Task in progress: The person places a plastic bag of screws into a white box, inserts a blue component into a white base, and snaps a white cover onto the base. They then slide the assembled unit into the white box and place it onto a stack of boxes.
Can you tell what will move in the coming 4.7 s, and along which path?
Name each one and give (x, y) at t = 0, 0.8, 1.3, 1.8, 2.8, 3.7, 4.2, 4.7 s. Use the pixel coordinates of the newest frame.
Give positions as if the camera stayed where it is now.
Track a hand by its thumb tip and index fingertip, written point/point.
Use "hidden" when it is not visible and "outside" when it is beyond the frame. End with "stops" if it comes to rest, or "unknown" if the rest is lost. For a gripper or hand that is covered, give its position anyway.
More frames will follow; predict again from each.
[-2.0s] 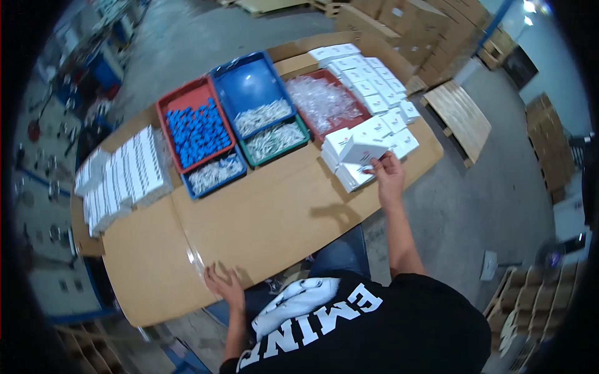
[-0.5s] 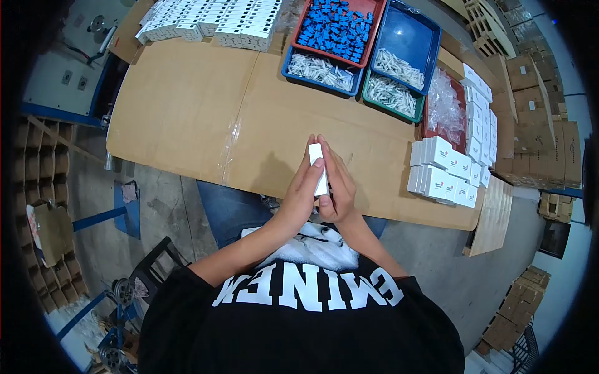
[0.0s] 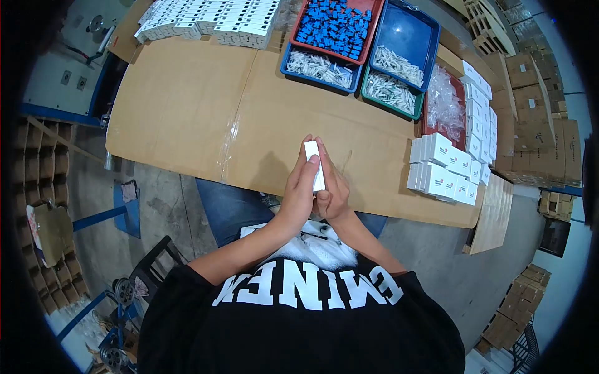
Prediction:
small white product box: (314, 165) (310, 163) (308, 156) (308, 157) (312, 162) (289, 166) (288, 169) (290, 175)
left hand: (312, 158)/(312, 144) (307, 156)/(308, 144) (306, 158)/(298, 134) (305, 169)/(298, 137) (313, 177)/(299, 140) (299, 196)/(282, 137) (293, 187)/(283, 140) (300, 195)/(286, 144)
right hand: (324, 189)/(321, 146) (321, 189)/(318, 146) (309, 156)/(311, 141) (311, 154)/(312, 136) (331, 155)/(320, 135) (291, 178)/(293, 153) (302, 178)/(290, 165) (311, 180)/(290, 175)

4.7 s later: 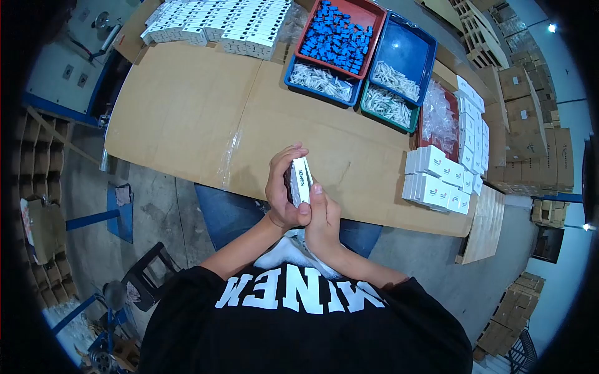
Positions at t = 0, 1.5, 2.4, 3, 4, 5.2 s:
small white product box: (299, 181) (302, 188) (315, 166) (313, 175) (314, 179) (306, 169)
left hand: (310, 199)/(297, 152) (312, 213)/(304, 158) (322, 191)/(308, 137) (302, 161)/(321, 162) (302, 166)/(322, 179) (307, 172)/(296, 147)
right hand: (319, 186)/(297, 182) (314, 171)/(295, 167) (329, 157)/(306, 167) (307, 199)/(322, 156) (324, 196)/(321, 161) (308, 160)/(307, 152)

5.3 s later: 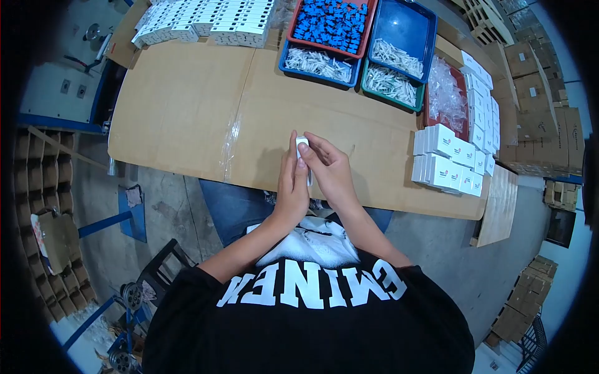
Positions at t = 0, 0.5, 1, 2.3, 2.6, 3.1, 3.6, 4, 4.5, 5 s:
small white product box: (302, 155) (302, 156) (304, 156) (311, 155) (308, 162) (299, 154) (296, 154) (293, 159) (297, 164) (289, 157)
left hand: (303, 159)/(294, 134) (302, 166)/(294, 135) (301, 165)/(297, 137) (320, 176)/(301, 133) (318, 177)/(297, 136) (306, 164)/(289, 129) (302, 176)/(291, 130) (299, 171)/(287, 136) (302, 182)/(287, 138) (266, 136)/(290, 130)
right hand: (303, 147)/(304, 136) (307, 155)/(299, 150) (311, 153)/(300, 147) (313, 161)/(313, 139) (315, 160)/(310, 140) (304, 159)/(299, 146) (291, 159)/(294, 147) (301, 162)/(293, 148) (314, 164)/(292, 169) (303, 173)/(309, 137)

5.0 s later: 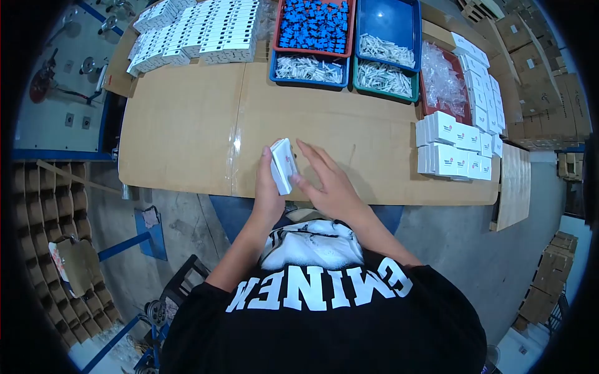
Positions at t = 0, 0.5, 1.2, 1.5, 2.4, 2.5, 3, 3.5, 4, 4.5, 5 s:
small white product box: (284, 166) (296, 183) (302, 181) (304, 176) (295, 165) (295, 164) (288, 167) (282, 172) (284, 166) stops
left hand: (259, 149)/(283, 139) (269, 161)/(303, 161) (276, 160)/(302, 161) (277, 158)/(300, 157) (303, 170)/(280, 136) (302, 168)/(282, 137) (272, 155)/(283, 150) (262, 155)/(288, 161) (281, 161)/(291, 157) (286, 162)/(295, 162) (275, 158)/(288, 155)
right hand: (298, 180)/(301, 144) (297, 213)/(292, 164) (316, 198)/(298, 159) (319, 192)/(301, 157) (312, 173)/(301, 151) (311, 171)/(300, 151) (305, 166)/(294, 159) (291, 196)/(288, 165) (296, 185)/(293, 160) (301, 183)/(298, 159) (307, 175)/(298, 155)

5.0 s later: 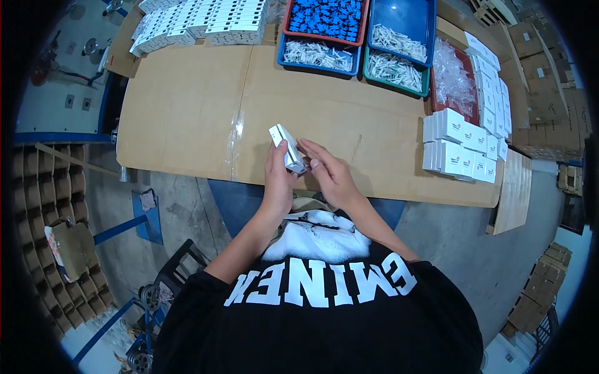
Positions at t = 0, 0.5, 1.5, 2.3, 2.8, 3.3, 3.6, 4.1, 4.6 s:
small white product box: (288, 150) (293, 154) (301, 167) (310, 149) (294, 157) (290, 162) (291, 172) (289, 181) (287, 151)
left hand: (279, 143)/(292, 141) (290, 149)/(287, 136) (307, 194)/(299, 137) (321, 172)/(282, 119) (303, 187)/(276, 119) (297, 181)/(280, 132) (296, 193)/(284, 139) (302, 219)/(278, 157) (263, 133)/(282, 122)
right hand: (312, 162)/(304, 141) (318, 149)/(312, 144) (309, 151)/(293, 144) (330, 151)/(315, 119) (297, 153)/(295, 136) (304, 157)/(283, 161) (306, 169)/(289, 178) (304, 191)/(293, 149) (296, 174)/(301, 133)

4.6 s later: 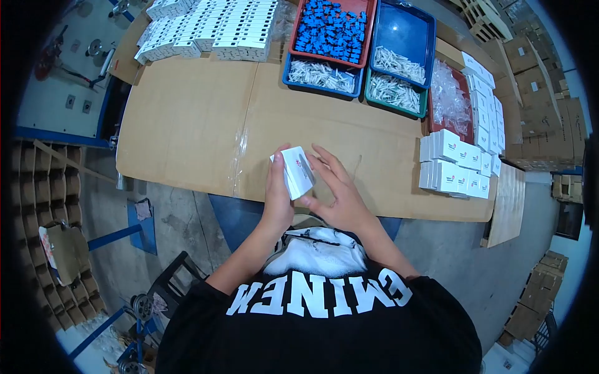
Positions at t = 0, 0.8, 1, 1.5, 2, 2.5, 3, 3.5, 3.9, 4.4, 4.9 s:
small white product box: (295, 172) (309, 183) (311, 184) (309, 179) (310, 171) (310, 171) (307, 166) (308, 168) (307, 174) stops
left hand: (274, 154)/(290, 143) (296, 171)/(316, 169) (296, 172)/(317, 169) (294, 168)/(313, 165) (294, 165)/(303, 157) (295, 166)/(305, 158) (305, 170)/(290, 148) (319, 192)/(295, 145) (317, 199)/(293, 149) (319, 202)/(291, 154) (319, 200)/(289, 154)
right hand: (304, 195)/(309, 156) (319, 208)/(314, 161) (322, 208)/(314, 161) (326, 199)/(315, 155) (336, 177)/(321, 158) (337, 176)/(320, 159) (331, 173)/(318, 157) (304, 179)/(308, 153) (314, 177)/(309, 157) stops

